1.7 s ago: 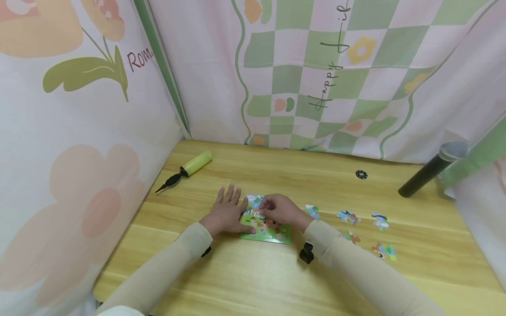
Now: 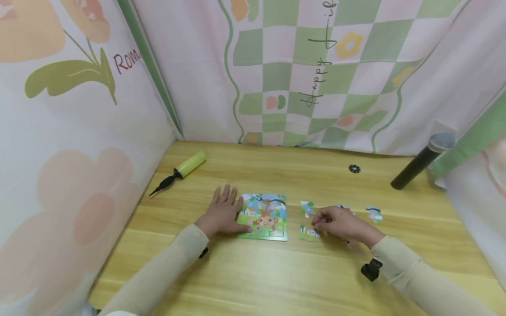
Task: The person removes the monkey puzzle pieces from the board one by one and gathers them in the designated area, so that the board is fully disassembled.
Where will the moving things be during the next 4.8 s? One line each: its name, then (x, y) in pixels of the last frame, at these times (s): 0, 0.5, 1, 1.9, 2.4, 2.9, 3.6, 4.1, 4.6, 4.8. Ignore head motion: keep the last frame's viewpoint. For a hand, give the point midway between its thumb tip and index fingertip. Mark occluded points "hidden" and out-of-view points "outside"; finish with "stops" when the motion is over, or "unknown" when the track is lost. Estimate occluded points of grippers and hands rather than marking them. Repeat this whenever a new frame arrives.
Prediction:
green and peach corner puzzle piece: (276, 231) (276, 231) (276, 231) (276, 232) (277, 231) (277, 230) (282, 229) (349, 242) (390, 275) (389, 274)
left hand: (258, 212) (263, 210) (269, 213) stops
right hand: (325, 225) (310, 217) (287, 225) (287, 224) (288, 224) (288, 225) (292, 221) (362, 230) (405, 262) (405, 262)

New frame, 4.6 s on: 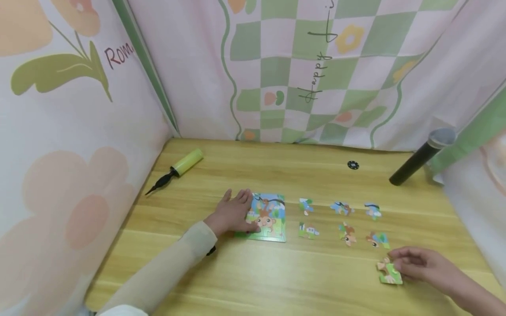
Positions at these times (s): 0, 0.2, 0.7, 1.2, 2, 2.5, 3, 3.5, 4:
right hand: (405, 259) (404, 259) (405, 256) (407, 254) (374, 231) (294, 216) (273, 219) stops

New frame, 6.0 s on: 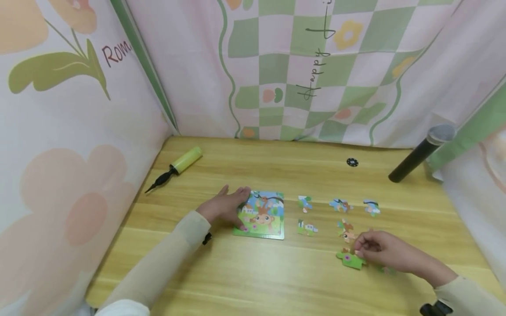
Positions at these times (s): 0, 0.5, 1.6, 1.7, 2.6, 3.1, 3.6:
right hand: (366, 252) (367, 252) (340, 225) (324, 221) (258, 217) stops

